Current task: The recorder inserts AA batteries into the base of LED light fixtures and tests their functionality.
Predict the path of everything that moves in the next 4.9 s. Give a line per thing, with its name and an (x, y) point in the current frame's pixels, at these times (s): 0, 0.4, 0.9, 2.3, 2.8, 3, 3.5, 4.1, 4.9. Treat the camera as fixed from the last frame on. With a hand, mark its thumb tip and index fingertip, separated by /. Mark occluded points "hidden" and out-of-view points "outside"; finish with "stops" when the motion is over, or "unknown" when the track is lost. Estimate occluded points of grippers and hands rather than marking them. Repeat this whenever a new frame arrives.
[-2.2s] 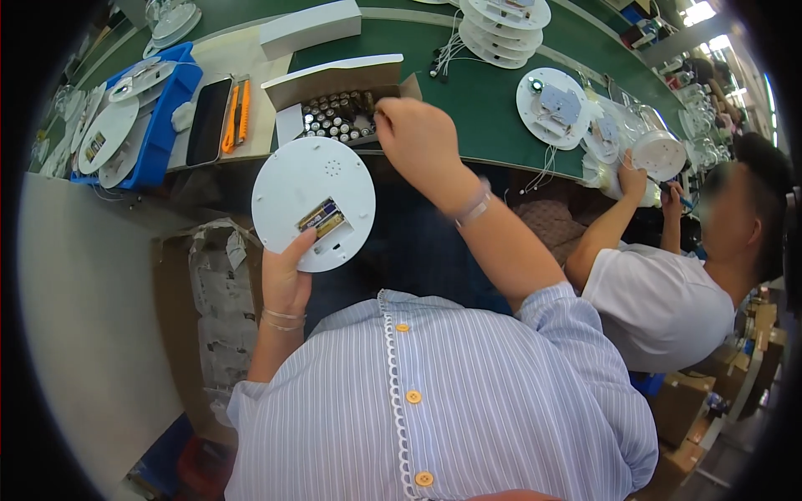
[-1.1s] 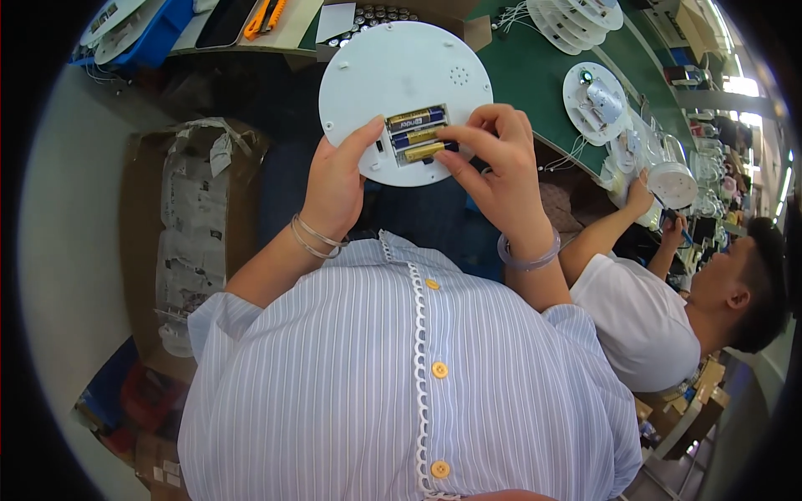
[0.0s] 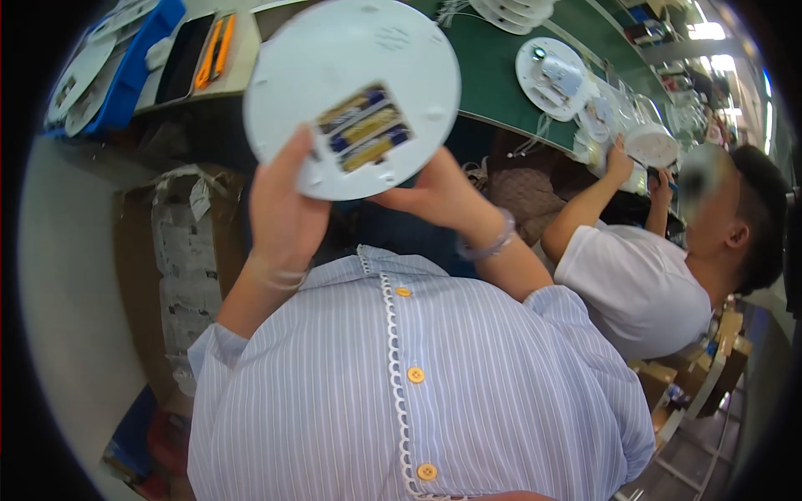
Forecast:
round white light base: (352, 98) (110, 218) (126, 329) (402, 120) (478, 98) (460, 78) (450, 61) (447, 60) hidden
blue and gold AA battery: (375, 149) (88, 239) (114, 368) hidden hidden hidden hidden hidden hidden
left hand: (296, 135)/(311, 106) (92, 269)/(91, 181) (127, 375)/(79, 341) (347, 168)/(335, 120) (382, 195)/(391, 163) (364, 196)/(371, 165) (350, 199)/(351, 166) (286, 192)/(273, 163) (188, 314)/(177, 314)
right hand: (374, 199)/(364, 141) (372, 241)/(352, 242) (378, 238)/(330, 202) (445, 204)/(436, 130) (529, 84)/(525, 77) (498, 65)/(498, 63) (475, 41)/(477, 39) (436, 62)/(466, 31) (372, 31)/(373, 11)

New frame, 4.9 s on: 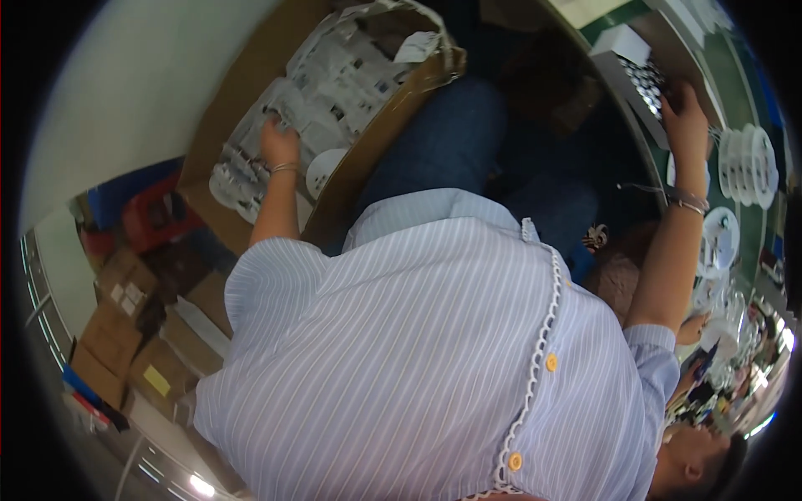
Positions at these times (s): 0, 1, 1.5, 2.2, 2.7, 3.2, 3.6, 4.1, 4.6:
round white light base: hidden hidden (509, 69) (622, 169) (603, 190) (601, 189) (600, 183) (617, 163) (618, 158)
blue and gold AA battery: hidden hidden (716, 176) (673, 227) (600, 207) (592, 204) (584, 195) (615, 175) (616, 173)
blue and gold AA battery: hidden hidden (705, 188) (678, 242) (658, 237) (638, 231) (630, 219) (650, 220) (630, 216)
left hand: (289, 126)/(277, 117) (283, 186)/(282, 168) (465, 44)/(468, 31) (610, 144)/(607, 125) (615, 140)/(610, 130) (622, 150)/(617, 132) (626, 151)/(622, 133) (596, 177)/(598, 155) (596, 192)/(604, 166)
right hand: (663, 95)/(674, 83) (677, 101)/(673, 99) (722, 180)/(718, 171) (677, 241)/(677, 213) (605, 231)/(615, 215) (610, 220)/(641, 192) (598, 210)/(630, 199) (648, 206)/(658, 197) (625, 226)/(640, 208)

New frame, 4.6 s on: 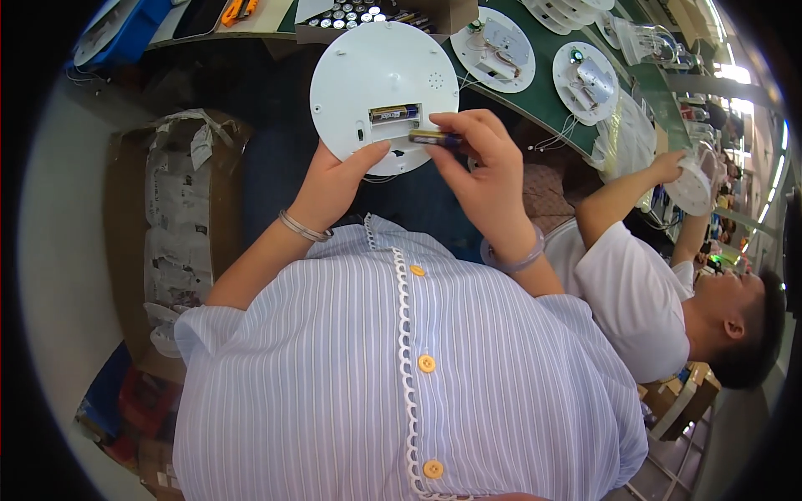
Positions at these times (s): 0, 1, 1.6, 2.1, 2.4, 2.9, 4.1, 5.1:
round white light base: (385, 99) (402, 114) (348, 101) (304, 98) (314, 85) (333, 80) (266, 45) (99, 458)
blue and gold AA battery: (393, 113) (400, 129) (343, 118) (301, 112) (312, 94) (336, 91) (228, 52) (102, 454)
blue and gold AA battery: (435, 138) (400, 147) (344, 135) (306, 127) (315, 110) (340, 108) (244, 85) hidden
blue and gold AA battery: hidden hidden hidden (408, 33) (431, 8) (378, 109) (259, 118) hidden
left hand: (383, 147)/(382, 116) (372, 136)/(355, 103) (320, 130)/(316, 100) (273, 128)/(274, 101) (278, 110)/(286, 88) (305, 104)/(315, 85) (160, 121)/(206, 58) unknown
right hand: (438, 152)/(437, 123) (462, 124)/(456, 101) (415, 100)/(401, 84) (406, 38)/(400, 25) (442, 5)/outside (391, 121)/(377, 94) (298, 193)/(280, 115) (375, 280)/(347, 264)

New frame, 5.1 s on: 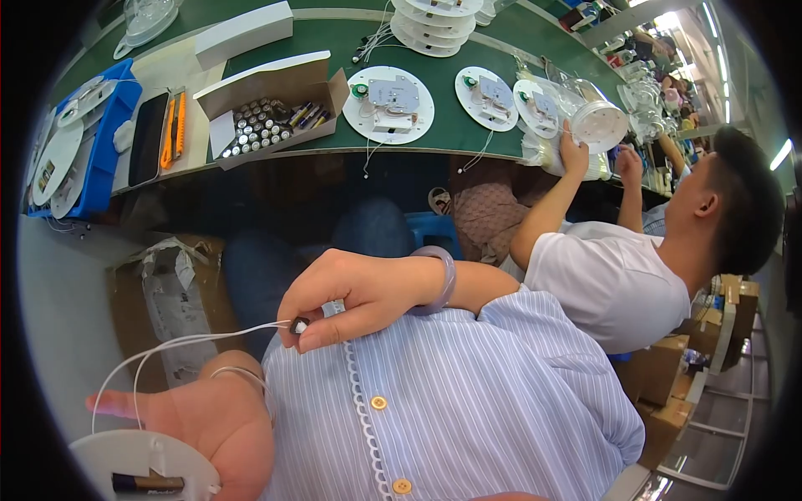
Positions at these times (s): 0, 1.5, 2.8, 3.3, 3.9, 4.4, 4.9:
round white light base: (144, 473) (413, 90) (391, 93) stops
round white light base: hidden hidden hidden (158, 339) (242, 201) (283, 191) (302, 196)
blue and gold AA battery: hidden hidden hidden hidden (321, 60) (351, 93) (327, 191)
blue and gold AA battery: hidden hidden hidden hidden (325, 91) (367, 120) (368, 139)
right hand: (310, 351)/(293, 344) (438, 70)/(434, 68) (383, 96)/(378, 81) (330, 113)/(324, 101) (313, 70)/(323, 75) (363, 79)/(336, 94) (335, 203)/(327, 180)

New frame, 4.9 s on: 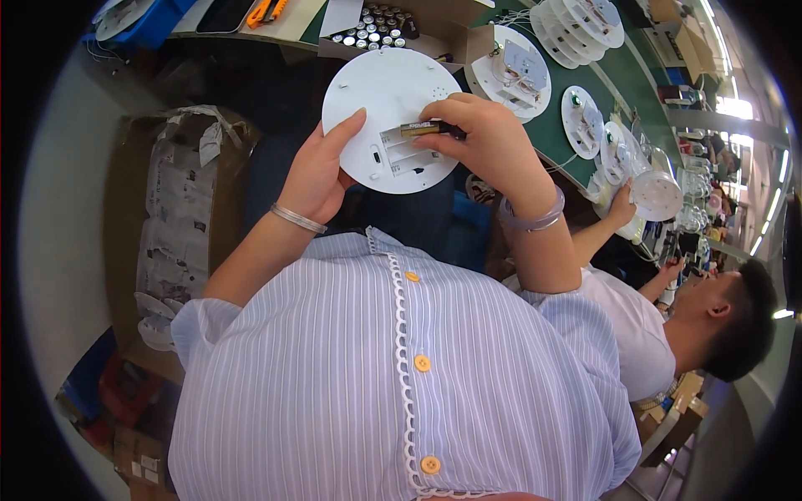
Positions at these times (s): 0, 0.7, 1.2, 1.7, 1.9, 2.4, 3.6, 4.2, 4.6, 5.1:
round white light base: (393, 120) (397, 114) (393, 118) (387, 114) (375, 101) (385, 106) (386, 113) (315, 103) (318, 102) (323, 92)
blue and gold AA battery: (425, 128) (409, 131) (405, 136) (396, 136) (387, 117) (397, 124) (390, 128) (314, 118) (318, 107) (337, 100)
blue and gold AA battery: (491, 101) (480, 126) (472, 126) (465, 122) (504, 97) (465, 125) (394, 142) (320, 132) (324, 120) (345, 114)
blue and gold AA battery: hidden hidden hidden hidden hidden hidden hidden hidden (424, 23) (382, 115)
left hand: (362, 112)/(361, 105) (356, 106)/(360, 96) (356, 114)/(361, 100) (355, 122)/(370, 109) (333, 102)/(348, 91) (339, 110)/(354, 96) (372, 146)/(339, 94) (298, 137)/(288, 101) (274, 118)/(288, 104) (273, 110)/(300, 91)
right hand: (428, 143)/(430, 117) (435, 129)/(463, 82) (425, 132)/(449, 94) (414, 131)/(444, 92) (478, 89)/(496, 67) (449, 134)/(454, 94) (449, 131)/(440, 113) (439, 49)/(437, 43) (417, 30)/(425, 22) (397, 116)/(397, 93)

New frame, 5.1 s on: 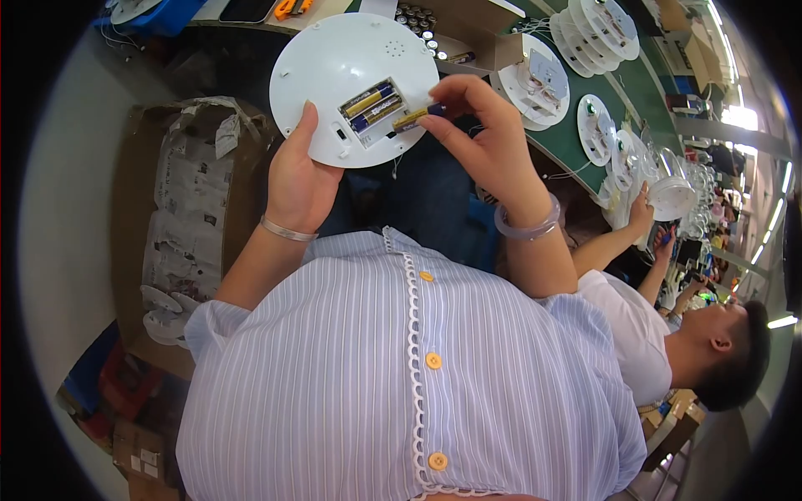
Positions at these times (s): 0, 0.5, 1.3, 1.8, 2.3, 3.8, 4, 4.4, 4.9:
round white light base: (355, 90) (366, 96) (372, 88) (386, 103) (341, 56) (216, 102) (371, 103) (499, 121) (534, 73)
blue and gold AA battery: (368, 99) (375, 103) (386, 112) (370, 115) (328, 74) (194, 167) hidden hidden hidden
blue and gold AA battery: (376, 114) (381, 119) (391, 127) (372, 138) (342, 97) (230, 183) hidden hidden hidden
blue and gold AA battery: (417, 118) (399, 140) (400, 140) (374, 161) (355, 122) (266, 195) hidden hidden hidden
right hand: (432, 120)/(432, 97) (425, 118)/(442, 80) (407, 106)/(427, 71) (506, 87)/(465, 63) (405, 241)/(376, 206) (464, 237)/(421, 176) (533, 157)/(488, 108) (565, 126)/(549, 110) (569, 58)/(564, 59)

